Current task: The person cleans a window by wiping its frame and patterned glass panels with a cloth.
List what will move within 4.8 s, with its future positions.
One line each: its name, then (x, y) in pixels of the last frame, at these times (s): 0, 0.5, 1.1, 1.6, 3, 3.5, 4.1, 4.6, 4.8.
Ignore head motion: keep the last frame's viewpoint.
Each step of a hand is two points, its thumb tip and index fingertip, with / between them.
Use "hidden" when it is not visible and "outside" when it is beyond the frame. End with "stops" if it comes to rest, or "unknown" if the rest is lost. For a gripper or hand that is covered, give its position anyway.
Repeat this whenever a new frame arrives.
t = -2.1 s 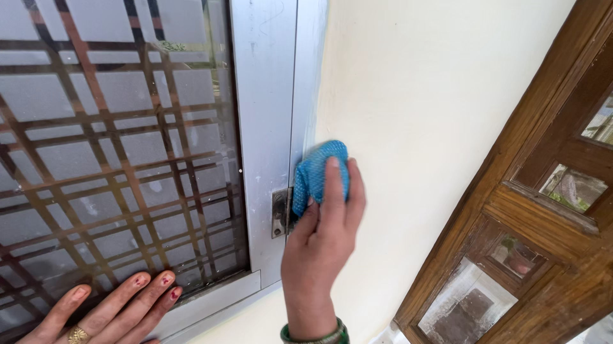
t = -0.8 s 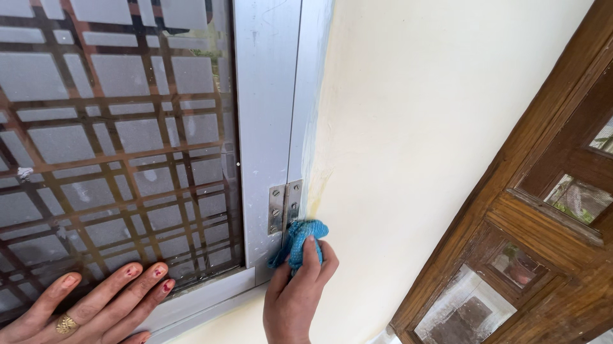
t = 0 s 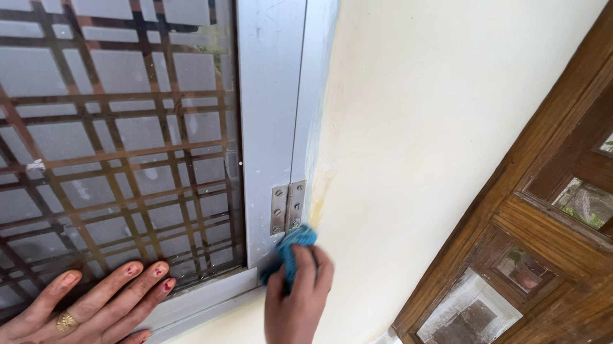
blue cleaning cloth: (291, 251) (278, 251) (270, 254) (261, 256) (236, 191) (233, 198) (219, 126) (225, 212) (218, 161)
left hand: outside/(165, 285) outside/(163, 288) outside/(169, 288) outside/(170, 284) (147, 329)/(164, 281) (150, 322)/(167, 276) (157, 313)/(173, 272) (153, 316)/(169, 276) (150, 317)/(168, 277)
right hand: (287, 269)/(301, 246) (268, 267)/(277, 239) (269, 272)/(279, 242) (262, 281)/(265, 247) (239, 217)/(234, 184) (227, 238)/(235, 187) (215, 170)/(232, 112) (206, 258)/(241, 196) (193, 221)/(238, 153)

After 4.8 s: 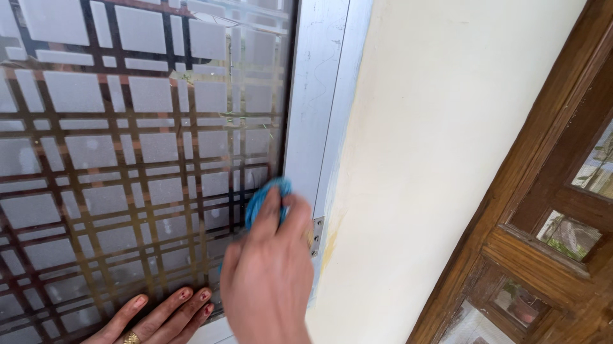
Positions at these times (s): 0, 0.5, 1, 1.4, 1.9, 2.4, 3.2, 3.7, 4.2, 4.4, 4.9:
blue cleaning cloth: (267, 201) (264, 261) (272, 216) (280, 127) (283, 197) (285, 170) (289, 121) outside (329, 175) (314, 210) (330, 157)
left hand: (187, 341)/(204, 302) outside/(203, 304) (185, 341)/(203, 304) (193, 330)/(204, 303) (266, 164)/(318, 93) (286, 128)/(334, 52) (260, 105)/outside (262, 101)/outside (295, 158)/(336, 63) (294, 159)/(341, 72) (294, 160)/(331, 73)
right hand: (247, 247)/(282, 195) (257, 295)/(274, 255) (267, 236)/(280, 207) (279, 163)/(284, 115) (261, 239)/(264, 182) (277, 206)/(288, 161) (285, 150)/(288, 102) outside (321, 200)/(308, 165) (310, 236)/(292, 204) (317, 185)/(320, 145)

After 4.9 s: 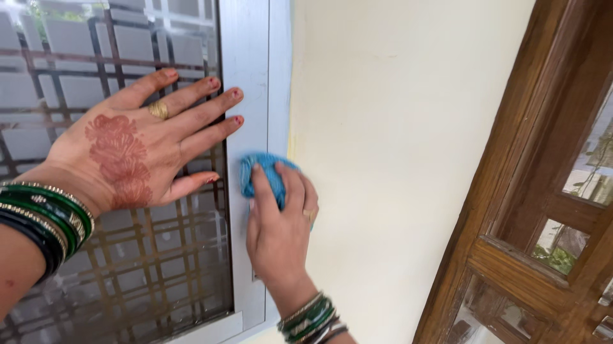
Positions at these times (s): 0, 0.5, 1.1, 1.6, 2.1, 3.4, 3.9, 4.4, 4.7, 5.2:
blue cleaning cloth: (268, 179) (271, 273) (281, 252) (237, 301) (211, 325) (226, 318) outside (230, 323) outside outside
left hand: (211, 185)/(238, 112) (208, 182)/(234, 114) (203, 167)/(229, 105) (205, 169)/(230, 106) (206, 172)/(231, 111) (208, 171)/(232, 109) (207, 171)/(230, 109) (206, 172)/(230, 110) (207, 175)/(228, 112) outside/(162, 318)
right hand: (260, 204)/(256, 168) (268, 300)/(279, 264) (273, 286)/(286, 242) (224, 332)/(224, 303) outside/(214, 314) outside/(231, 310) outside/(198, 318) outside/(225, 310) outside/(166, 337) outside

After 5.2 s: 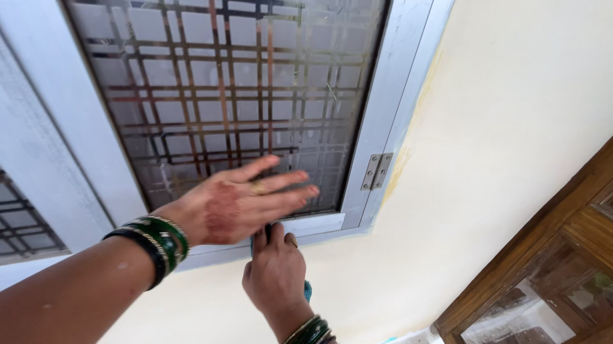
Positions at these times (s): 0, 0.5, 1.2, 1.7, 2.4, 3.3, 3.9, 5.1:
blue cleaning cloth: (266, 239) (206, 241) (165, 250) (181, 196) (109, 15) (151, 79) outside outside
left hand: (266, 216)/(303, 201) (199, 215)/(250, 185) (147, 195)/(175, 152) (129, 173)/(119, 123) (139, 185)/(129, 132) outside outside outside
right hand: (256, 263)/(261, 223) (195, 274)/(209, 230) (168, 277)/(160, 246) (152, 219)/(142, 182) (134, 54)/outside (148, 96)/(96, 56) outside outside

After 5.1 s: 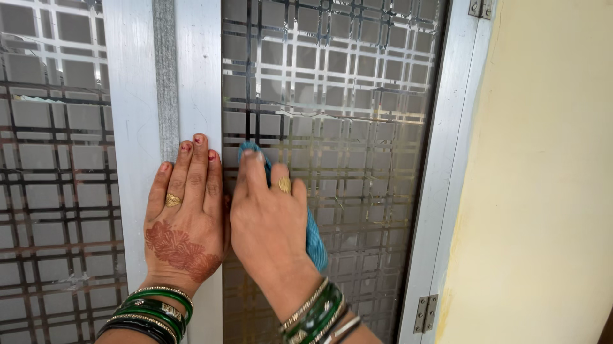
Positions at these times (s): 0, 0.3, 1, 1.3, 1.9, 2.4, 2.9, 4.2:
blue cleaning cloth: (289, 203) (290, 209) (282, 202) (278, 233) (273, 233) (273, 234) (271, 199) (295, 235)
left hand: (216, 198)/(212, 152) (221, 196)/(212, 152) (226, 196)/(209, 152) (220, 192)/(203, 151) (181, 181)/(199, 144) (211, 214)/(199, 165) (224, 217)/(203, 166) (219, 225)/(200, 172)
right hand: (246, 198)/(252, 156) (244, 201)/(255, 160) (245, 201)/(254, 157) (251, 241)/(248, 195) (252, 242)/(247, 194) (251, 242)/(247, 196) (235, 201)/(234, 154) (256, 261)/(242, 229)

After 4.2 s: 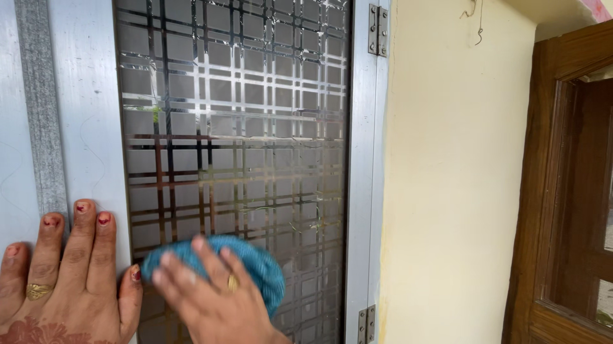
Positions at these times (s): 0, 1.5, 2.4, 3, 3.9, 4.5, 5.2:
blue cleaning cloth: (225, 270) (179, 129) (173, 94) (173, 52) (173, 49) (177, 45) (172, 17)
left hand: (126, 278)/(99, 217) (131, 267)/(103, 216) (106, 69)/(102, 5) (118, 76)/(98, 6) (109, 22)/outside (120, 30)/outside (110, 40)/outside
right hand: (181, 308)/(161, 274) (152, 153)/(125, 95) (153, 102)/(129, 35) (151, 47)/outside (149, 45)/outside (156, 33)/outside outside

